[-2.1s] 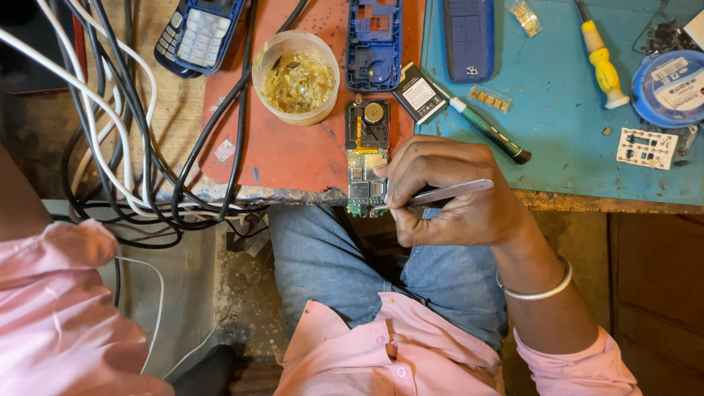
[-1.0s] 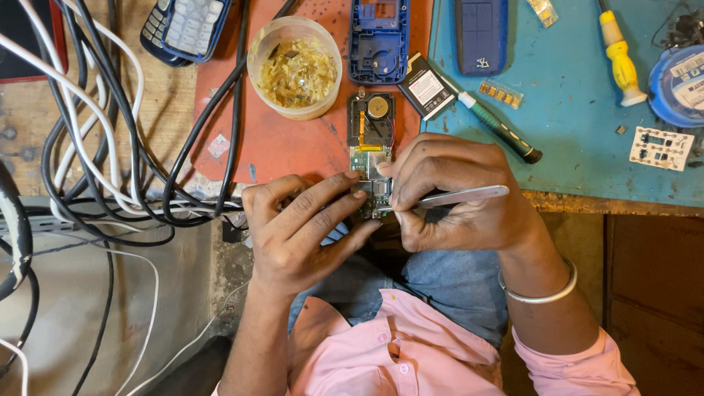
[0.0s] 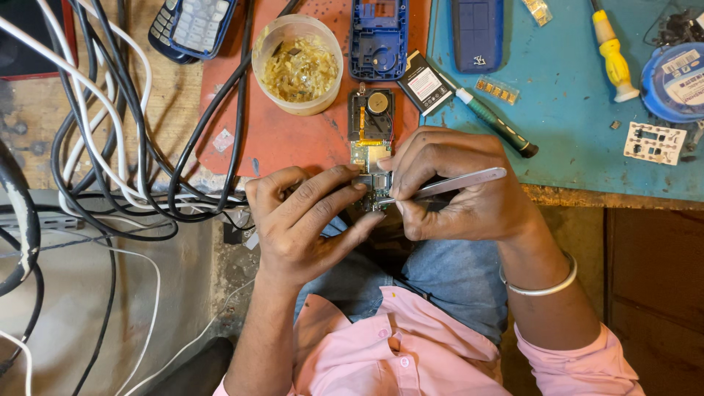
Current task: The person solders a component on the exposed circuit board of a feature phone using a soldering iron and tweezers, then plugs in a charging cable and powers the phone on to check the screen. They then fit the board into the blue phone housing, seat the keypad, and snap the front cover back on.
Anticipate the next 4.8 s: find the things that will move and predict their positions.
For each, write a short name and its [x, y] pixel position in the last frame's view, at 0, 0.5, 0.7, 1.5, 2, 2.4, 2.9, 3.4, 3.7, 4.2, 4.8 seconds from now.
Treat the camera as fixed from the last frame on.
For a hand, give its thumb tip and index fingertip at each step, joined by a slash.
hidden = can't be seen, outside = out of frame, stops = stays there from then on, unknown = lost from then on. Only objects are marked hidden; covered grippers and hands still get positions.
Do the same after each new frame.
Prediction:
metal tweezers: [444, 187] [442, 190] [442, 189] [612, 125] [575, 110] stops
phone circuit board with screen: [372, 152] [372, 152] [372, 152] [372, 152] [372, 152] [372, 152] [370, 141] [375, 143] [378, 135] [405, 127] [395, 203]
left hand: [376, 213]/[359, 186] [377, 216]/[358, 188] [379, 218]/[359, 188] [371, 225]/[342, 185] [367, 226]/[342, 189] [364, 226]/[341, 192] [347, 250]/[304, 179] [323, 267]/[289, 178] [321, 250]/[289, 182] [341, 221]/[310, 170] [374, 213]/[379, 192]
right hand: [392, 208]/[407, 194] [390, 212]/[408, 198] [390, 210]/[406, 197] [584, 133]/[602, 111] [566, 158]/[582, 137] [488, 162]/[502, 153] [399, 210]/[364, 179] [386, 189]/[363, 167] [399, 172]/[376, 151] [434, 153]/[440, 109] [417, 222]/[416, 179]

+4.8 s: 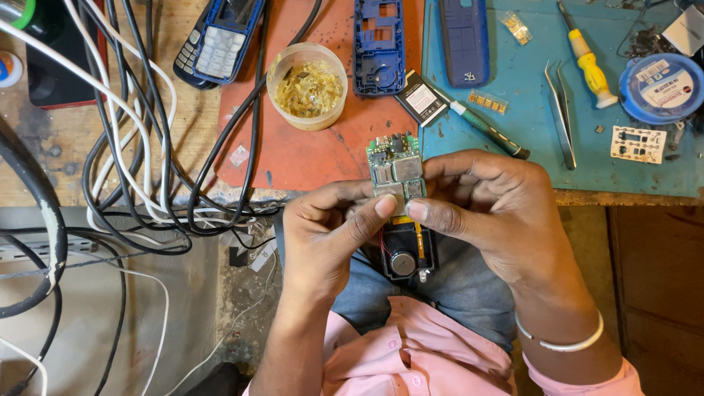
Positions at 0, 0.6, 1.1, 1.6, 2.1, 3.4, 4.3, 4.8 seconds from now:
phone circuit board with screen: [400, 206] [399, 211] [400, 209] [432, 200] [397, 246] [447, 186] [469, 189] [488, 195]
white charging cable: hidden hidden hidden hidden [240, 237] [240, 237] [227, 261] [297, 292]
left hand: [382, 207]/[386, 190] [378, 204]/[387, 191] [379, 204]/[385, 193] [344, 219]/[342, 194] [326, 261]/[326, 273] [293, 244]/[290, 241] [315, 226]/[312, 222] [336, 251]/[339, 245]
right hand: [422, 213]/[419, 176] [419, 213]/[415, 179] [416, 211]/[414, 179] [440, 210]/[460, 189] [409, 255]/[420, 250] [481, 229]/[478, 207] [464, 227]/[499, 220] [481, 236]/[518, 233]

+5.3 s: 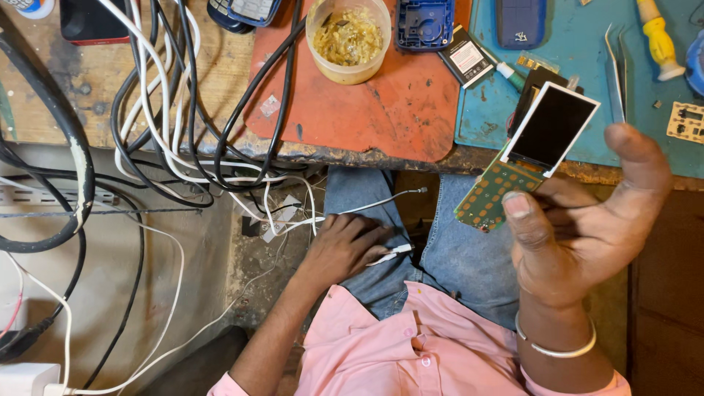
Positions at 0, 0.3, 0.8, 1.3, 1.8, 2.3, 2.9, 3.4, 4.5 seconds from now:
phone circuit board with screen: [526, 157] [536, 163] [526, 168] [502, 163] [507, 155] [509, 158] [516, 154] [517, 158] [336, 147]
white charging cable: [357, 247] [365, 250] [380, 271] [412, 293] hidden hidden hidden [420, 253] hidden
left hand: [380, 252]/[383, 227] [387, 266]/[385, 250] [389, 271]/[386, 259] [425, 254]/[407, 247] [411, 232]/[420, 205] [414, 232]/[404, 206] [423, 234]/[414, 207] [425, 236]/[413, 214] [350, 207]/[364, 167]
right hand: [519, 199]/[616, 153] [520, 202]/[643, 142] [512, 208]/[632, 130] [503, 210]/[541, 105] [488, 197]/[568, 104] [481, 196]/[595, 103] [472, 202]/[497, 165] [466, 214]/[499, 191] [501, 112]/[534, 79]

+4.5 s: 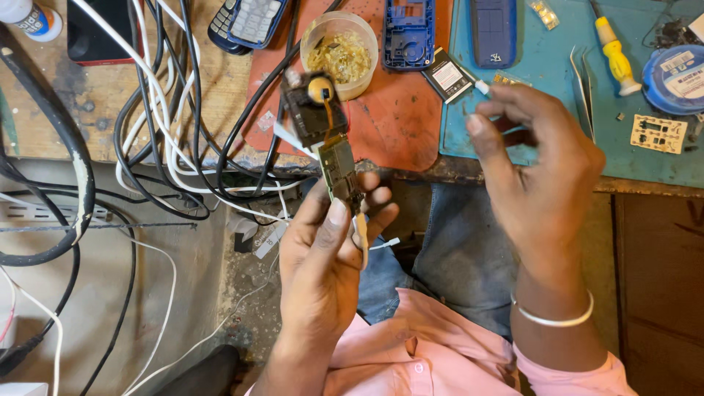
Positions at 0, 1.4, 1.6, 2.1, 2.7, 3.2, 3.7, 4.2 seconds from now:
phone circuit board with screen: [330, 154] [352, 171] [353, 172] [346, 170] [337, 168] [344, 176] [347, 175] [370, 181]
white charging cable: [362, 240] [378, 247] [385, 241] [377, 251] [376, 258] [377, 266] [382, 264] [399, 264]
black phone battery: [447, 76] [455, 63] [460, 56] [464, 31] [360, 176] [363, 170] [366, 171] [390, 186]
left hand: [344, 208]/[356, 172] [334, 217]/[377, 176] [338, 216]/[376, 172] [325, 198]/[366, 164] [325, 194]/[368, 182] [330, 201]/[380, 183] [337, 204]/[381, 181] [367, 219]/[394, 190]
right hand: [475, 122]/[502, 93] [452, 74]/[466, 44] [459, 57]/[466, 37] [478, 52]/[490, 32] [393, 214]/[376, 167] [393, 207]/[383, 169] [394, 209]/[385, 170] [410, 220]/[412, 177]

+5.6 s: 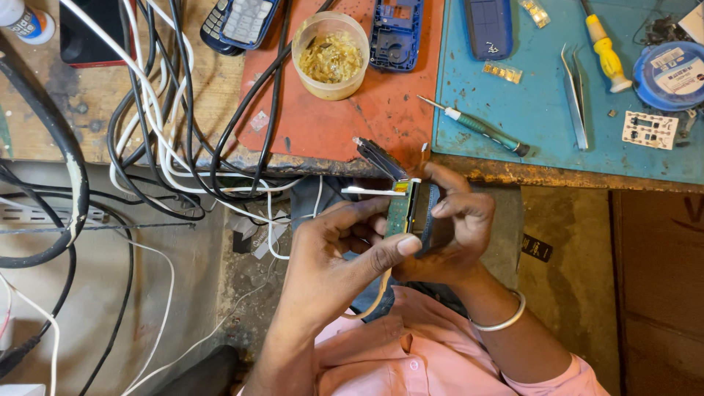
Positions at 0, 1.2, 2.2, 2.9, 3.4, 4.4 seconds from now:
phone circuit board with screen: [400, 207] [377, 190] [336, 161] [328, 159] [326, 154] [315, 160]
white charging cable: [381, 291] [388, 278] [376, 233] [379, 225] [391, 213] [356, 234]
left hand: [410, 248]/[396, 207] [382, 215]/[372, 190] [350, 184]/[331, 166] [345, 180]/[323, 165] [346, 173]/[322, 164] [331, 180]/[309, 165]
right hand: [396, 248]/[440, 203] [420, 236]/[432, 202] [379, 224]/[390, 199] [371, 230]/[385, 198] [370, 213]/[386, 195] [379, 216]/[398, 174]

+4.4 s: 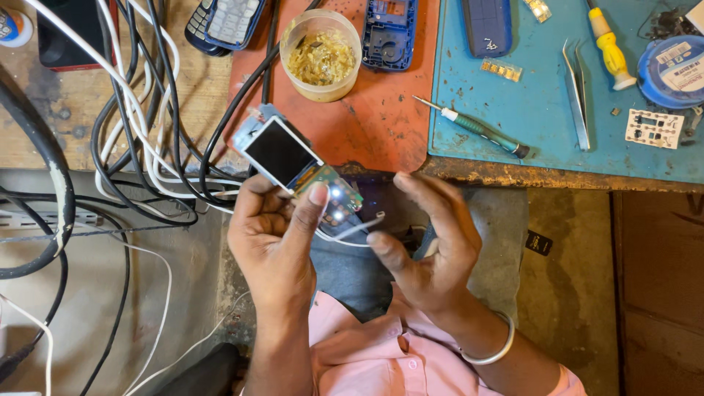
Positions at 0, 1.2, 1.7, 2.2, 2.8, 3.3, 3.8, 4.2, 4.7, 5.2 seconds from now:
phone circuit board with screen: [303, 171] [551, 109] [575, 137] [573, 159] [486, 198] [449, 193] [463, 194] [500, 195] [533, 226] [515, 206]
blue phone housing frame: [388, 30] [410, 14] [438, 4] [316, 159] [386, 213] [357, 213] [366, 229] [393, 234] [415, 227] [424, 229]
left hand: [320, 192]/[297, 176] [427, 47]/outside [449, 26]/outside [289, 185]/[259, 73] [443, 230]/[420, 166] [414, 220]/[390, 186] [379, 213]/[376, 161] [340, 193]/[409, 175] [355, 195]/[419, 177] [391, 206]/[403, 143]
right hand: [371, 229]/[391, 184] [542, 151]/[550, 104] [548, 175]/[565, 129] [560, 179]/[600, 142] [471, 228]/[534, 112] [461, 223]/[498, 120] [468, 216]/[528, 107] [504, 223]/[568, 108] [524, 253]/[614, 155] [512, 236]/[601, 143]

